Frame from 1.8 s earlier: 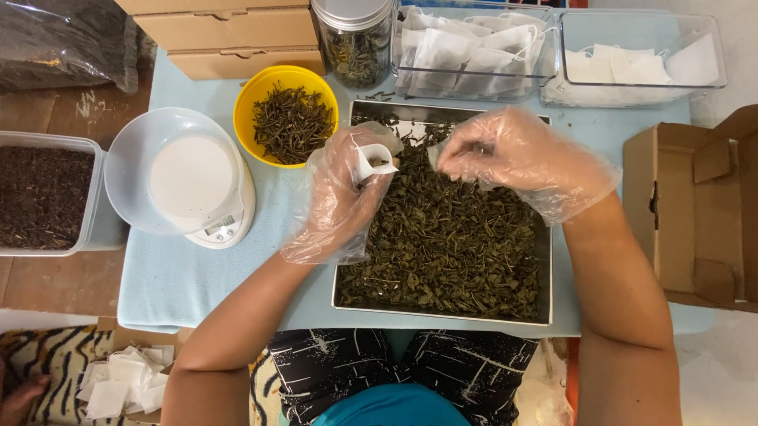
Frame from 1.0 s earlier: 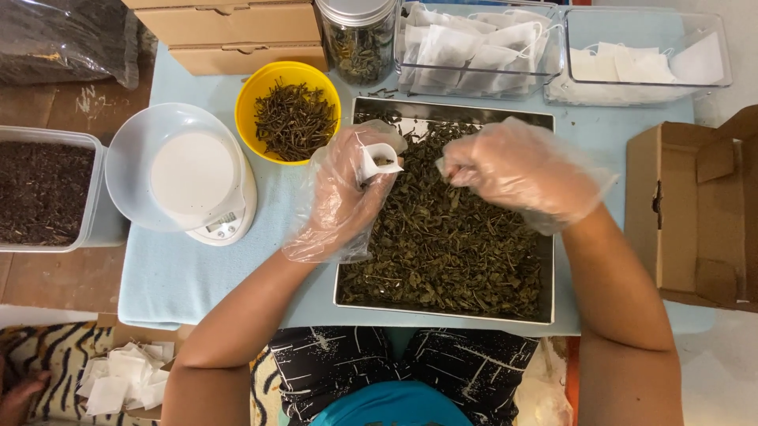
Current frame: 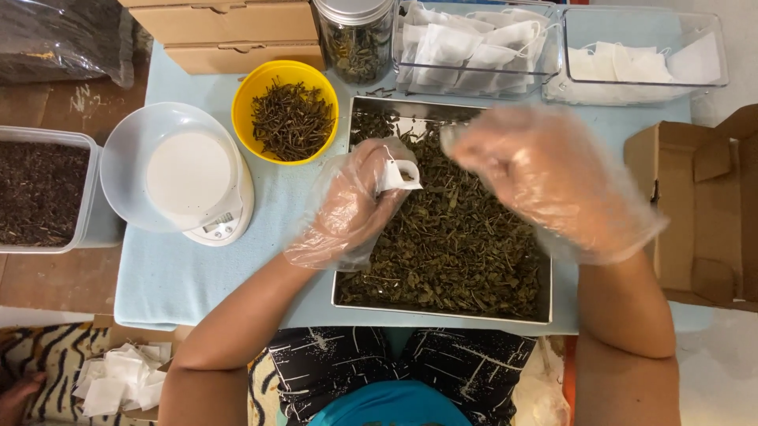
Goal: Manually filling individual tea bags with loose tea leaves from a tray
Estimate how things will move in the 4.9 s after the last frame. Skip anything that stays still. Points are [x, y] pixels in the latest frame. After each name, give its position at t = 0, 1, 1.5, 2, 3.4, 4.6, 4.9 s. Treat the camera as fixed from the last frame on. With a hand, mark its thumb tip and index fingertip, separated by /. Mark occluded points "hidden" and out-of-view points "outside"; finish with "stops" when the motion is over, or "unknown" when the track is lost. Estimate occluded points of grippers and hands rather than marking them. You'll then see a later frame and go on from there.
left hand: [406, 183]/[417, 167] [386, 180]/[405, 163] [374, 170]/[394, 161] [406, 184]/[414, 169] [399, 180]/[401, 155] [426, 198]/[414, 153] [396, 165]/[398, 161]
right hand: [456, 156]/[449, 157] [442, 171]/[428, 158] [432, 179]/[415, 163] [422, 191]/[419, 158] [450, 164]/[451, 152] [426, 161]/[414, 166] [437, 169]/[422, 169]

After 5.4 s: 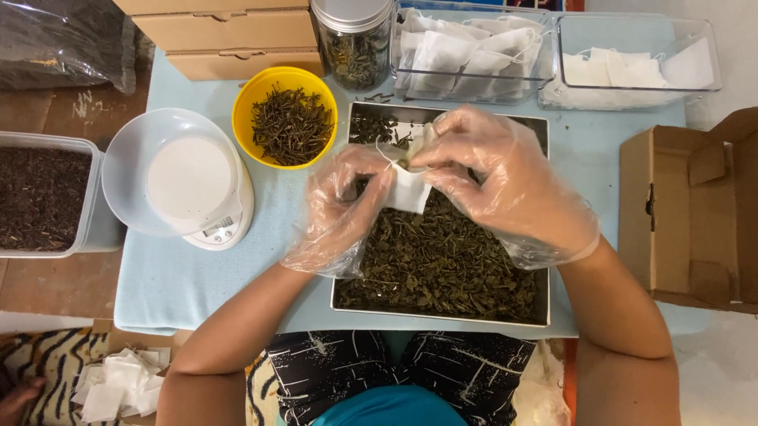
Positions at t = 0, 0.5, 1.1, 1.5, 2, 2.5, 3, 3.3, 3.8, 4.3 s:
white drawstring tea bag: [407, 189] [410, 197] [405, 190] [400, 188] [407, 192] [403, 197] [398, 207] [400, 207] [400, 203] [391, 195]
right hand: [425, 169]/[416, 166] [430, 178]/[417, 180] [422, 172]/[409, 169] [426, 175]/[415, 175] [411, 176]/[412, 169] [413, 169]/[411, 168] [430, 193]/[410, 191] [420, 183]/[422, 201] [429, 176]/[411, 178] [401, 185]/[389, 177]

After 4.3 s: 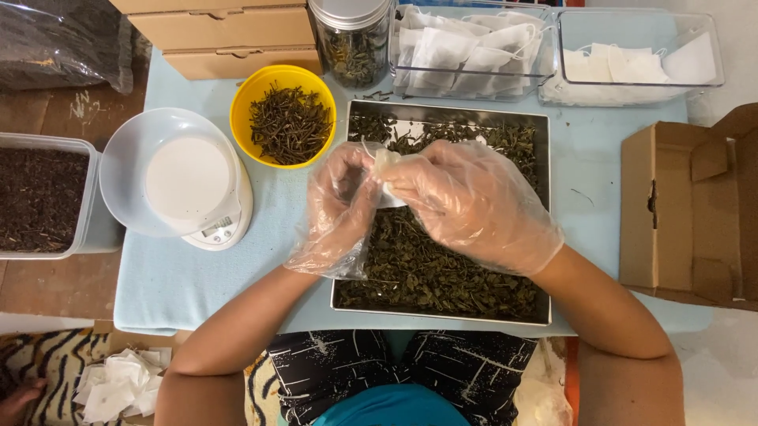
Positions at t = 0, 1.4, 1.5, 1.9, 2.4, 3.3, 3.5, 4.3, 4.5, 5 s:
white drawstring tea bag: [390, 192] [407, 191] [404, 182] [401, 175] [390, 143] [393, 148] [390, 150] [405, 161] [413, 165] [417, 169]
left hand: [384, 170]/[381, 168] [395, 175]/[402, 180] [391, 172]/[397, 174] [390, 175]/[399, 165] [384, 166]/[389, 141] [386, 168]/[394, 147] [384, 166]/[392, 147] [398, 180]/[402, 159] [404, 188]/[408, 155] [408, 190]/[419, 155]
right hand: [400, 181]/[387, 174] [423, 180]/[395, 141] [416, 180]/[398, 137] [419, 175]/[398, 129] [487, 95]/[474, 100] [514, 149]/[509, 150] [501, 176]/[496, 167] [494, 157]/[472, 155] [489, 153]/[474, 146] [457, 146]/[455, 124]

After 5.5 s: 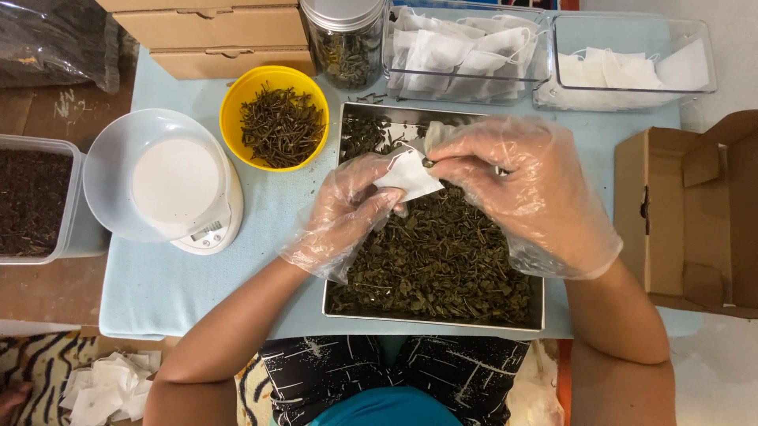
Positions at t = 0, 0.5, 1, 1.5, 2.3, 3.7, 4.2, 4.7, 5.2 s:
white drawstring tea bag: [409, 176] [407, 179] [392, 162] [388, 160] [398, 169] [390, 172] [390, 179] [373, 152] [376, 162]
left hand: [401, 195]/[412, 163] [400, 197]/[409, 162] [390, 184]/[394, 152] [380, 180]/[392, 158] [397, 187]/[400, 158] [386, 182]/[392, 167] [392, 190]/[399, 170] [369, 168]/[373, 142] [398, 184]/[381, 141]
right hand: [434, 168]/[431, 152] [435, 162]/[435, 162] [449, 152]/[438, 146] [439, 177]/[430, 173] [437, 152]/[436, 153] [412, 172]/[420, 171] [419, 180]/[424, 184] [447, 137]/[437, 130] [464, 183]/[467, 178]

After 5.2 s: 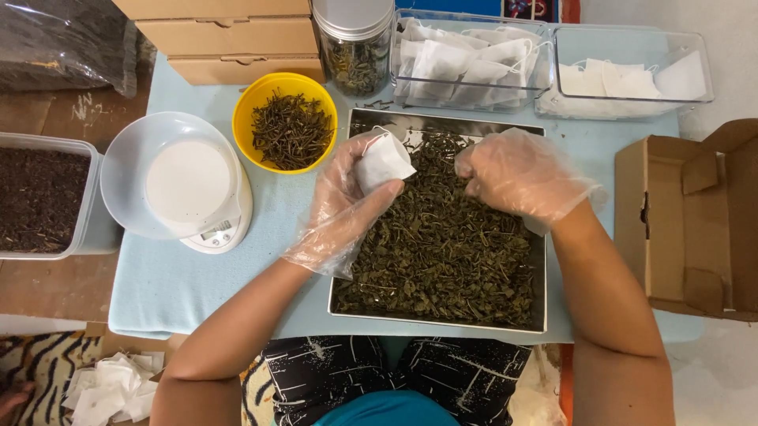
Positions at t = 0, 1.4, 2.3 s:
white drawstring tea bag: [383, 163] [403, 180] [399, 183]
left hand: [404, 185]/[388, 144] [409, 193]/[413, 166] [400, 189]/[407, 174]
right hand: [467, 186]/[470, 181] [434, 174]/[424, 173] [436, 174]/[422, 183]

